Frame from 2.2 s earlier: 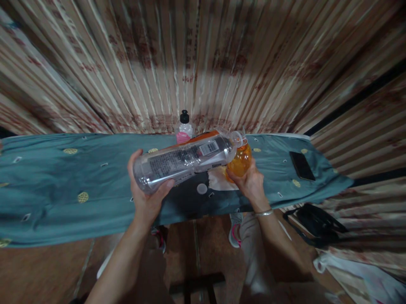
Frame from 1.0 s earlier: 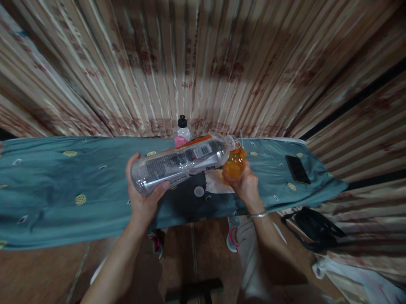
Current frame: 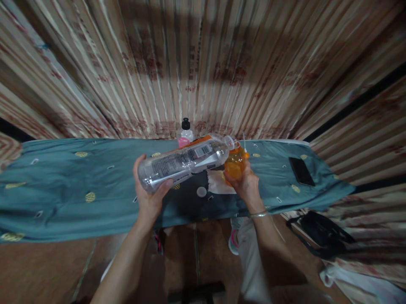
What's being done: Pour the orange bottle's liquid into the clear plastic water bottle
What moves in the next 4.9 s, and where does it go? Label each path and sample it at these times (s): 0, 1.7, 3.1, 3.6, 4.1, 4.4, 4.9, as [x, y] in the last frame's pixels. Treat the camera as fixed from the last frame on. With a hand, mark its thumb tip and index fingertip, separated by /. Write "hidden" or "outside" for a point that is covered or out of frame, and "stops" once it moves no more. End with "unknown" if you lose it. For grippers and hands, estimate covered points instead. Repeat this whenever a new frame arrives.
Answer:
left hand: [172, 180]/[144, 156] [163, 179]/[141, 154] [166, 181]/[141, 154] stops

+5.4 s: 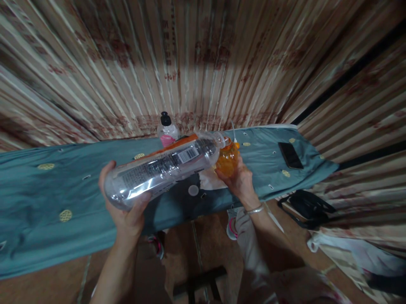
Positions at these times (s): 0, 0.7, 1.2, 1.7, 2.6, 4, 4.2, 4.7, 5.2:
left hand: [151, 193]/[113, 162] [152, 194]/[114, 162] [152, 194]/[113, 163] [156, 195]/[112, 162] stops

